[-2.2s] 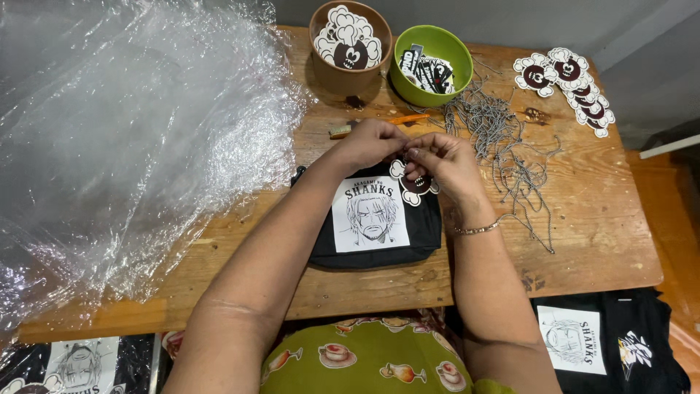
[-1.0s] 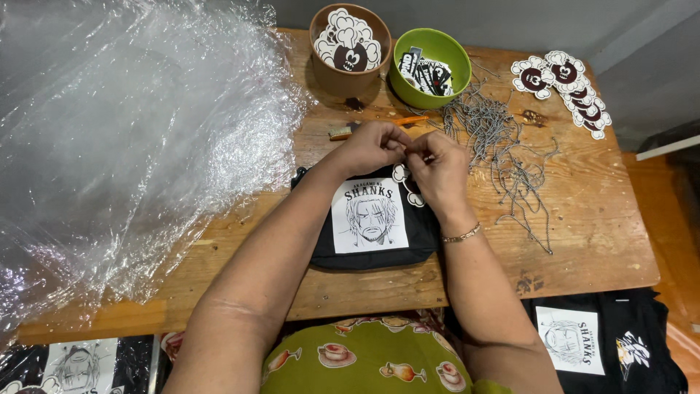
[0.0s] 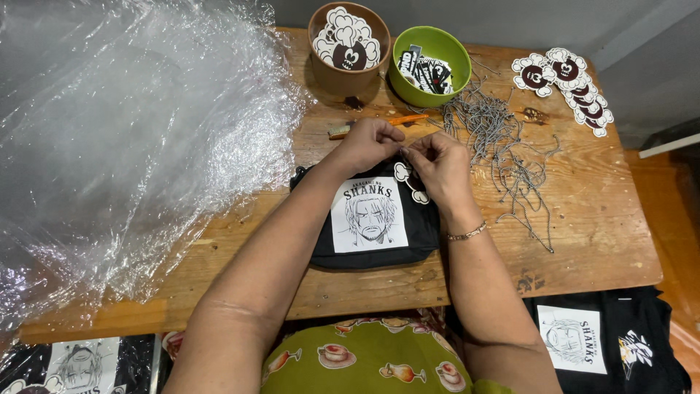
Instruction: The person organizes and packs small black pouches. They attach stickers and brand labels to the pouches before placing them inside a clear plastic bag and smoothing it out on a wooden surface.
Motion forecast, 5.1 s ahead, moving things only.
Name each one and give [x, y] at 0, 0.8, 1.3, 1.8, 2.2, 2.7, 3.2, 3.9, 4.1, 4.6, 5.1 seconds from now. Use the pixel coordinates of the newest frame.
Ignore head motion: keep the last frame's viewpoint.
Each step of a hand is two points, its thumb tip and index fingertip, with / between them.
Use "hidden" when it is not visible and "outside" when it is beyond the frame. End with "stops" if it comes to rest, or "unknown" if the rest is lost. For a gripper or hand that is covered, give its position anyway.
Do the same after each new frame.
black pouch with Shanks print: [369, 217] [366, 215] [362, 203] [362, 184] [367, 175] stops
skull and crossbones hang tag: [417, 181] [426, 187] [414, 187] [416, 160] [415, 150] stops
black and white CHIPIND label: hidden hidden hidden hidden hidden hidden [440, 41] [448, 43] [446, 51] [432, 108] [365, 190]
black and white CHIPIND label: hidden hidden hidden hidden hidden hidden [432, 39] [433, 40] [432, 45] [429, 60] [429, 60]
left hand: [401, 147]/[403, 138] [411, 200]/[402, 165] [392, 191]/[395, 143] [390, 177]/[372, 145] [394, 177]/[373, 135] [393, 180]/[371, 141] [393, 180]/[371, 141] [393, 179]/[371, 141] [392, 180]/[370, 142] [374, 152]/[368, 138] [345, 175]/[344, 164]
right hand: [405, 153]/[410, 151] [417, 198]/[429, 167] [408, 207]/[429, 171] [388, 200]/[396, 184] [445, 76]/[437, 74] [405, 70]/[435, 65] [432, 43]/[436, 53] [450, 45]/[445, 53] [449, 48]/[442, 56] [431, 101]/[430, 95] [360, 187]/[357, 183]

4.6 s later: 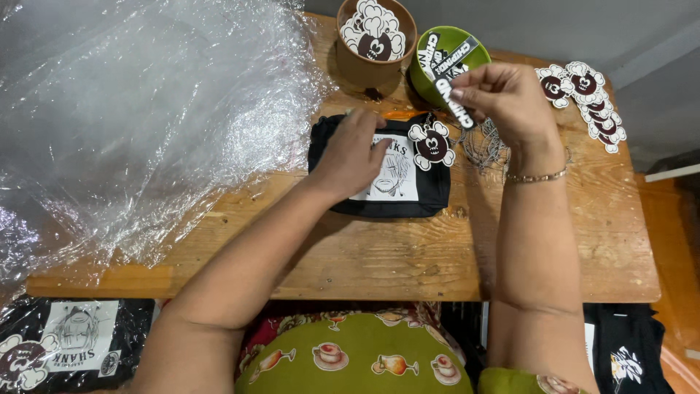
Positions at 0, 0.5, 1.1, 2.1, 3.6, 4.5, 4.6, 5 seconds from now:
black pouch with Shanks print: [380, 165] [380, 165] [381, 165] [381, 165] [396, 183] [403, 187] [406, 187] [414, 189]
black and white CHIPIND label: [454, 103] [372, 188] [369, 201] [379, 168] [384, 202] stops
clear plastic bag: hidden hidden hidden hidden hidden [254, 96] [257, 93] [350, 69]
left hand: [391, 142]/[386, 127] [360, 163]/[359, 152] [355, 189]/[355, 182] [374, 191]/[362, 186] [343, 135]/[337, 131] [257, 121]/[257, 120] [270, 115]/[254, 119] [333, 121]/[335, 140]
right hand: [454, 96]/[454, 89] [374, 175]/[371, 171] [367, 191]/[370, 187] [380, 163]/[384, 158] [419, 171]/[421, 146] [425, 168]/[432, 145] [428, 168]/[437, 147] [461, 69]/[401, 89]

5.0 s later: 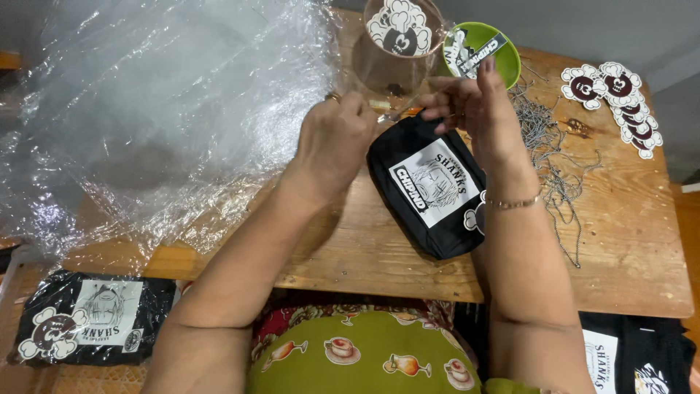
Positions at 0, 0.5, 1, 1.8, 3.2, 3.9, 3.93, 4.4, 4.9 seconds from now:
black pouch with Shanks print: [430, 184] [430, 184] [430, 184] [430, 184] [433, 192] [433, 199] [435, 198] [472, 174] [465, 179]
skull and crossbones hang tag: [479, 217] [479, 217] [479, 217] [479, 217] [486, 224] [491, 228] [492, 228] [523, 227] [518, 231]
clear plastic bag: [377, 63] [395, 77] [400, 73] [379, 109] [373, 97] [376, 98] [377, 98] [374, 124] [377, 135]
left hand: [357, 115]/[358, 133] [391, 137]/[387, 148] [387, 133]/[387, 133] [422, 142]/[406, 144] [376, 132]/[381, 134] [397, 131]/[396, 133] [394, 133]/[395, 130] [397, 167]/[409, 134] [419, 193]/[460, 133]
right hand: [493, 64]/[428, 85] [449, 95]/[444, 109] [462, 99]/[470, 99] [383, 169]/[401, 170] [435, 166]/[453, 154] [434, 163]/[436, 142] [438, 160]/[440, 141] [487, 133]/[493, 125] [473, 137]/[480, 132]

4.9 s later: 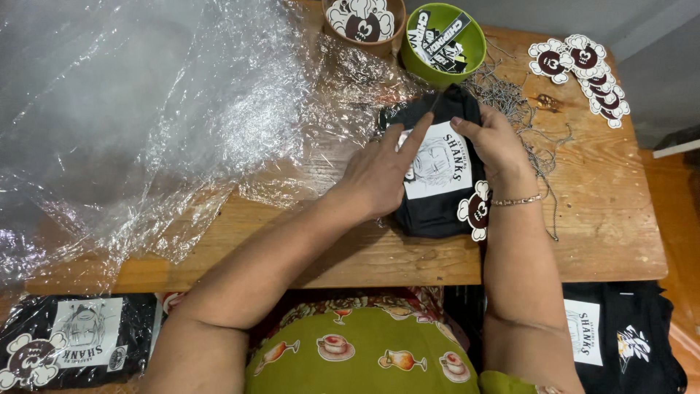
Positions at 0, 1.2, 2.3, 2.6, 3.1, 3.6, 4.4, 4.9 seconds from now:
black pouch with Shanks print: [435, 163] [394, 147] [379, 135] [376, 137] [383, 137] [384, 137] [351, 134] [341, 133]
skull and crossbones hang tag: [477, 211] [425, 210] [425, 210] [409, 202] [417, 203] [406, 170] [400, 153] [366, 161]
clear plastic bag: [345, 126] [336, 131] [334, 131] [334, 134] [334, 134] [336, 133] [325, 134] [317, 133]
left hand: [393, 181]/[427, 117] [384, 178]/[369, 140] [393, 142]/[376, 116] [392, 177]/[381, 149] [390, 165]/[378, 169] [400, 162]/[391, 165] [412, 158]/[391, 121] [398, 176]/[382, 113]
right hand: [442, 121]/[449, 115] [434, 142]/[450, 106] [435, 163]/[443, 142] [406, 218]/[407, 187] [430, 199]/[426, 195] [428, 174]/[434, 177] [404, 157]/[402, 148] [393, 141]/[394, 136]

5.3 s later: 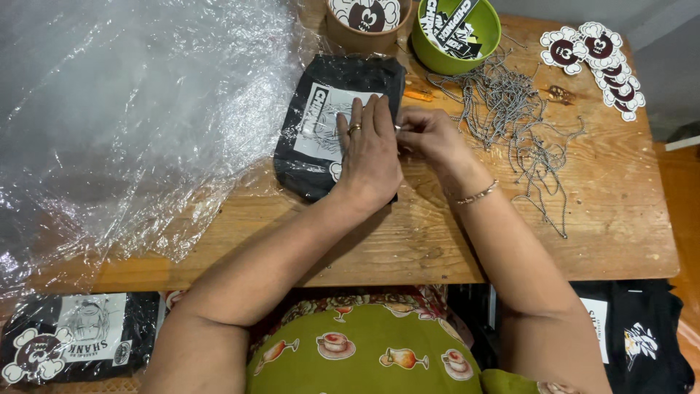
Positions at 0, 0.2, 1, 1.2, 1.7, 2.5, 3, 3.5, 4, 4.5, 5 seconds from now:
black pouch with Shanks print: [339, 130] [337, 129] [336, 127] [334, 126] [325, 139] [305, 134] [387, 143] [386, 145] [367, 141] [346, 133] [347, 134]
skull and crossbones hang tag: [341, 172] [340, 171] [331, 177] [330, 178] [325, 182] [307, 176] [429, 176] [429, 187] [412, 196] [409, 199] [406, 203]
clear plastic bag: [317, 129] [317, 128] [316, 126] [315, 126] [313, 134] [300, 134] [371, 143] [377, 142] [365, 142] [353, 140] [351, 140]
left hand: [387, 158]/[383, 98] [383, 152]/[381, 95] [378, 143]/[385, 80] [378, 141]/[383, 86] [396, 149]/[380, 110] [360, 144]/[367, 107] [440, 132]/[428, 99] [446, 153]/[422, 113] [445, 152]/[430, 121] [440, 144]/[425, 120] [412, 159]/[404, 131]
right hand: [388, 141]/[388, 132] [383, 134]/[388, 127] [388, 119]/[380, 115] [376, 125]/[367, 119] [387, 141]/[380, 143] [366, 168]/[369, 155] [445, 137]/[439, 133] [444, 168]/[434, 161] [437, 166]/[426, 160] [435, 162]/[422, 144] [436, 159]/[438, 162]

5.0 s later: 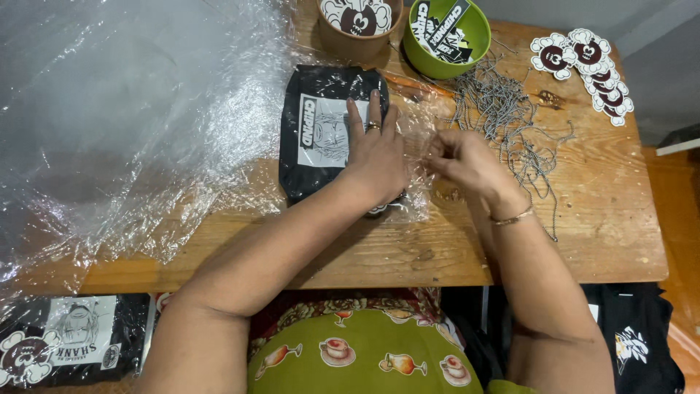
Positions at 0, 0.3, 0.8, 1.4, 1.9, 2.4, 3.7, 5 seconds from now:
black pouch with Shanks print: [337, 137] [351, 146] [335, 141] [298, 130] [319, 128] [361, 148] [351, 149] [364, 183]
skull and crossbones hang tag: [396, 205] [394, 207] [359, 176] [323, 182] [339, 168] [407, 196] [381, 180] [414, 175]
clear plastic bag: [341, 142] [360, 150] [348, 149] [332, 138] [361, 135] [401, 149] [391, 152] [384, 147]
left hand: [402, 161]/[395, 134] [440, 143]/[428, 118] [443, 147]/[422, 122] [450, 138]/[418, 102] [425, 120]/[424, 97] [435, 147]/[409, 96] [388, 95]/[363, 62] [342, 75]/[320, 76]
right hand: [426, 162]/[428, 165] [445, 159]/[460, 151] [413, 165]/[394, 152] [407, 160]/[389, 130] [424, 144]/[409, 93] [443, 137]/[418, 128] [462, 127]/[441, 113] [441, 120]/[465, 100]

